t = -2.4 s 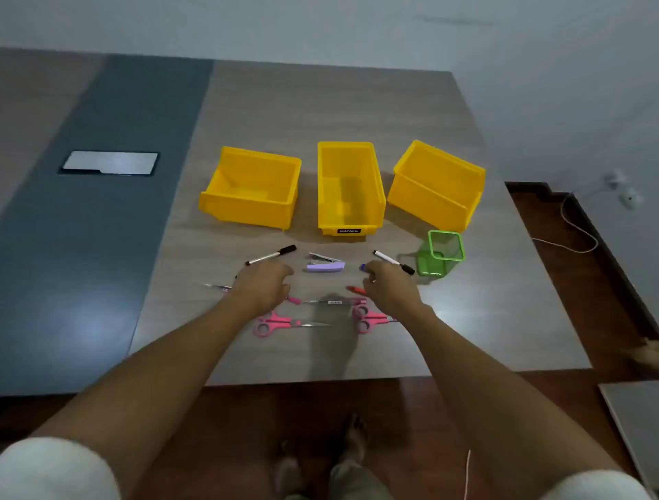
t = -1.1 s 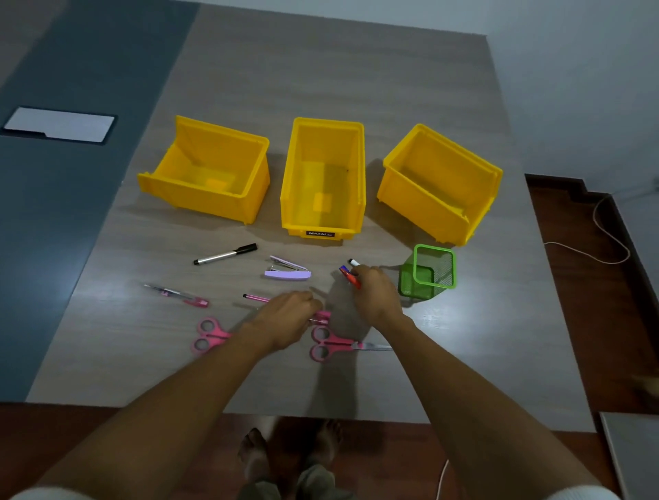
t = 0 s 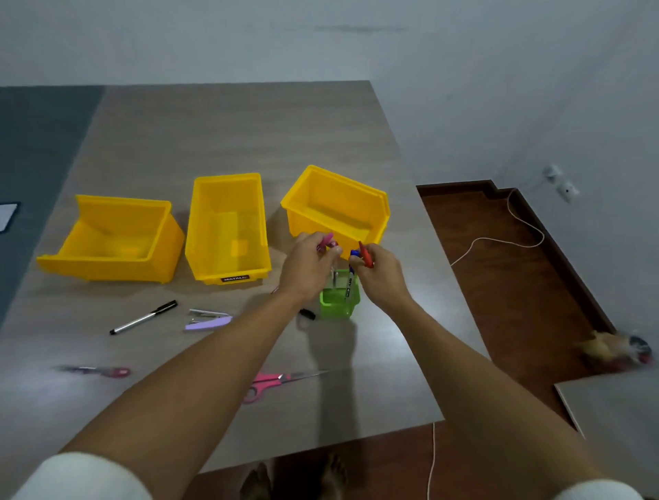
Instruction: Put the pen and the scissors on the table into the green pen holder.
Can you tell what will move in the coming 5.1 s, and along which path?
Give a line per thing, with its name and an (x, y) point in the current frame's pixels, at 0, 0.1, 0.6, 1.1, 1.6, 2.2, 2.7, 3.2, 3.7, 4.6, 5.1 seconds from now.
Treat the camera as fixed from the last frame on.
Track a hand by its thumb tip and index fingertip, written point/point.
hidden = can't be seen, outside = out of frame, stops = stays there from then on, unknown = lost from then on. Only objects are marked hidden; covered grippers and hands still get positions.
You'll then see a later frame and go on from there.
purple stapler: (208, 321) (208, 321) (208, 321) (208, 321) (210, 320) (212, 320) (133, 324) (44, 366) (83, 311) (325, 246) (315, 245)
white marker with black cap: (306, 313) (306, 313) (306, 313) (306, 313) (306, 313) (282, 301) (208, 298) (142, 327) (176, 286) (366, 263) (382, 251)
white pen with black cap: (143, 318) (143, 318) (143, 318) (143, 318) (143, 318) (143, 318) (143, 318) (139, 321) (161, 285) (359, 260) hidden
clear and pink pen: (97, 370) (97, 370) (97, 370) (97, 370) (97, 370) (97, 370) (97, 370) (122, 368) (127, 330) (338, 277) (327, 270)
red and blue pens: (361, 256) (361, 261) (364, 255) (351, 281) stops
pink pens: (328, 250) (334, 256) (322, 231) (333, 260) (328, 270) stops
left hand: (339, 247)/(335, 250) (345, 255)/(340, 259) (322, 222)/(331, 227) (335, 247)/(335, 239) (242, 293)/(246, 293) (192, 334)/(197, 302) (127, 319)/(128, 309) (74, 358)/(42, 369) (94, 313)/(93, 316) (343, 243)/(335, 246) (326, 244)/(330, 246)
right hand: (353, 255)/(357, 264) (354, 262)/(358, 272) (376, 235)/(369, 241) (359, 268)/(357, 273) (306, 268)/(305, 269) (286, 306)/(280, 293) (194, 303)/(200, 299) (139, 329)/(131, 323) (159, 291)/(151, 279) (354, 260)/(359, 260) (384, 250)/(375, 247)

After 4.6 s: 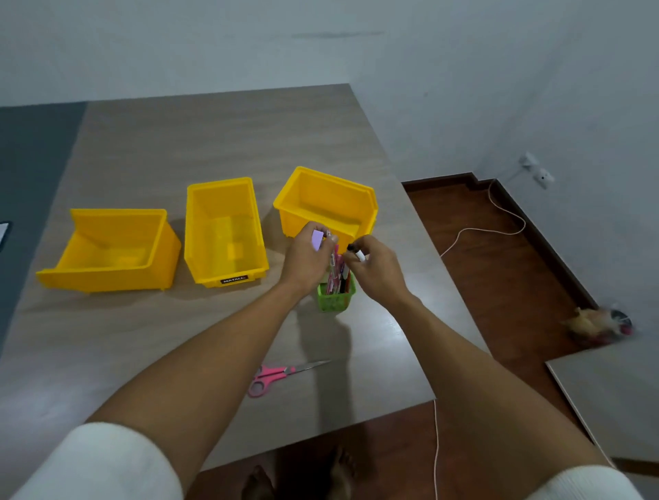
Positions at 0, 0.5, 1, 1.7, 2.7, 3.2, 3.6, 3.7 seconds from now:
pink scissors: (154, 405) (154, 405) (154, 405) (154, 405) (165, 410) (170, 396) (211, 327) (225, 301)
pink scissors: (276, 375) (276, 375) (276, 375) (276, 375) (278, 368) (272, 365) (287, 320) (298, 304)
purple stapler: (318, 240) (309, 241) (326, 259) (334, 281) (334, 281) (334, 281) (334, 281) hidden
white marker with black cap: (358, 255) (374, 242) (352, 270) hidden hidden hidden hidden hidden
left hand: (335, 236)/(328, 240) (319, 238)/(323, 240) (334, 253)/(316, 239) (340, 268)/(323, 255) (174, 392)/(145, 397) (181, 393)/(154, 378) (219, 344)/(209, 310) (237, 317)/(225, 288)
right hand: (346, 252)/(351, 252) (374, 240)/(365, 238) (354, 258)/(355, 253) (362, 262)/(359, 254) (273, 376)/(264, 353) (262, 377)/(266, 365) (278, 335)/(284, 310) (287, 304)/(299, 291)

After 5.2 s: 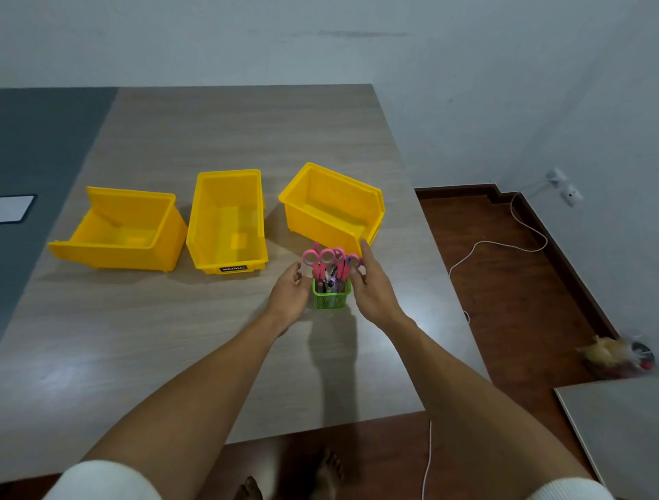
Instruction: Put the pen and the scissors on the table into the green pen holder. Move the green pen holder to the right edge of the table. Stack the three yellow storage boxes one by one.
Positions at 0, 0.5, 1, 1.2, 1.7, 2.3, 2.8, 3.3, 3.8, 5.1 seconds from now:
yellow storage box: (333, 207) (333, 207) (333, 207) (333, 207) (333, 207) (333, 207) (333, 207) (330, 212) (333, 231) (244, 325)
green pen holder: (331, 292) (332, 291) (369, 276) (391, 265) (414, 216) (409, 209) stops
left hand: (310, 274)/(309, 264) (318, 296)/(332, 274) (352, 282)/(361, 263) (376, 271)/(377, 252) (408, 217)/(411, 199) (407, 205)/(404, 196) (354, 195)/(351, 193) (336, 223)/(313, 216) (310, 224)/(317, 214) (178, 319)/(176, 331)
right hand: (354, 264)/(360, 239) (351, 291)/(336, 277) (391, 279)/(380, 262) (411, 268)/(401, 248) (432, 215)/(424, 198) (428, 202)/(428, 192) (398, 209)/(387, 206) (375, 195)/(373, 179) (363, 202)/(365, 210) (264, 301)/(269, 321)

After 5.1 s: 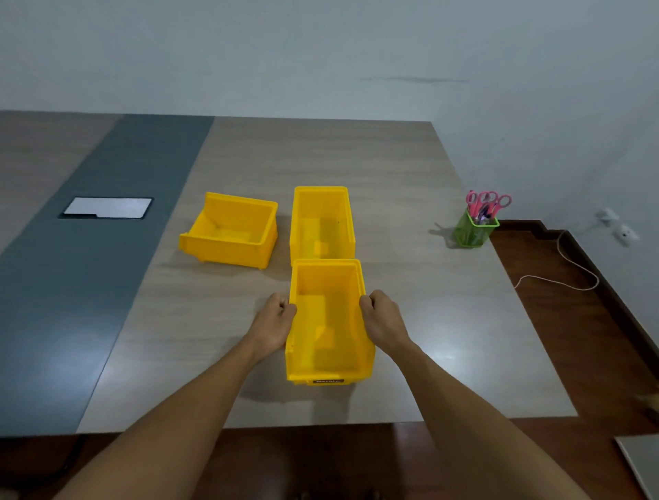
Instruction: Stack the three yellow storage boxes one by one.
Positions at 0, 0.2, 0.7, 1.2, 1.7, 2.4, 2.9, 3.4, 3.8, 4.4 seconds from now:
yellow storage box: (328, 322) (325, 320) (325, 323) (323, 337) stops
yellow storage box: (322, 225) (322, 225) (322, 225) (322, 225) (321, 226) (327, 179) (328, 238) (327, 284) stops
left hand: (294, 303)/(291, 314) (289, 303)/(285, 314) (288, 303)/(286, 313) (287, 247)/(283, 250) (293, 234)/(291, 239) (292, 181)/(293, 191) (284, 241)/(284, 250) (283, 289)/(281, 300) (281, 287)/(280, 299) (275, 286)/(276, 299)
right hand: (365, 296)/(369, 313) (360, 295)/(363, 311) (358, 296)/(361, 312) (361, 246)/(361, 254) (350, 233)/(353, 241) (364, 180)/(364, 190) (375, 244)/(374, 255) (378, 293)/(377, 305) (373, 290)/(374, 302) (370, 288)/(370, 300)

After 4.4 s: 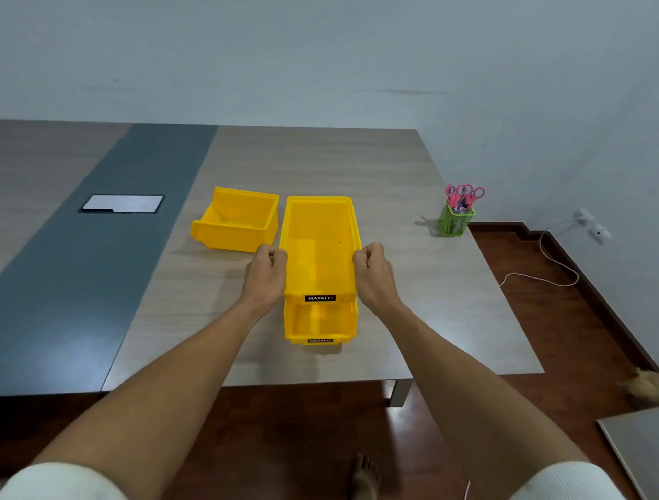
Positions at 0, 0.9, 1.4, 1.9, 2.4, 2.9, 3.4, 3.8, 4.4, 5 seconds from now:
yellow storage box: (320, 249) (326, 255) (321, 255) (318, 250) (317, 249) (320, 236) (321, 209) (320, 205) (319, 219) (319, 219)
left hand: (281, 249)/(282, 261) (286, 256)/(287, 271) (288, 267)/(288, 282) (288, 288)/(295, 284) (290, 288)/(291, 282) (293, 272)/(295, 268) (296, 241)/(299, 245) (294, 230)/(294, 228) (223, 203)/(223, 200) (199, 224)/(200, 216)
right hand: (360, 251)/(360, 261) (368, 256)/(369, 266) (358, 261)/(355, 271) (346, 282)/(343, 273) (344, 282)/(342, 277) (344, 265)/(341, 266) (343, 230)/(341, 235) (348, 223)/(350, 229) (310, 156)/(305, 150) (251, 218)/(260, 219)

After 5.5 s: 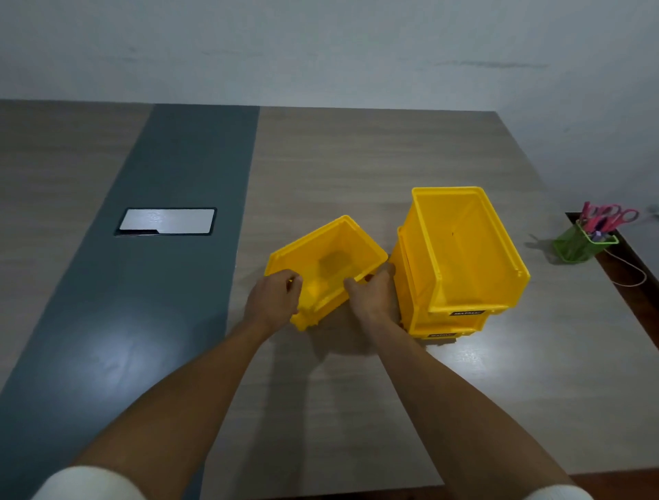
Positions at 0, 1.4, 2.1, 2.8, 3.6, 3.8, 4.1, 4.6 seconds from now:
yellow storage box: (325, 270) (439, 177) (526, 211) (522, 220) (516, 215) (503, 203) (492, 188) (493, 180)
left hand: (298, 277)/(300, 288) (401, 167)/(409, 159) (497, 200)/(496, 198) (516, 229)/(479, 220) (477, 265)/(472, 253) (474, 251)/(459, 243) (469, 232)/(448, 225) (472, 240)/(424, 222)
right hand: (353, 279)/(380, 269) (511, 174)/(482, 166) (590, 205)/(568, 211) (580, 214)/(558, 212) (558, 260)/(538, 248) (549, 248)/(516, 238) (535, 230)/(503, 223) (535, 237)/(517, 216)

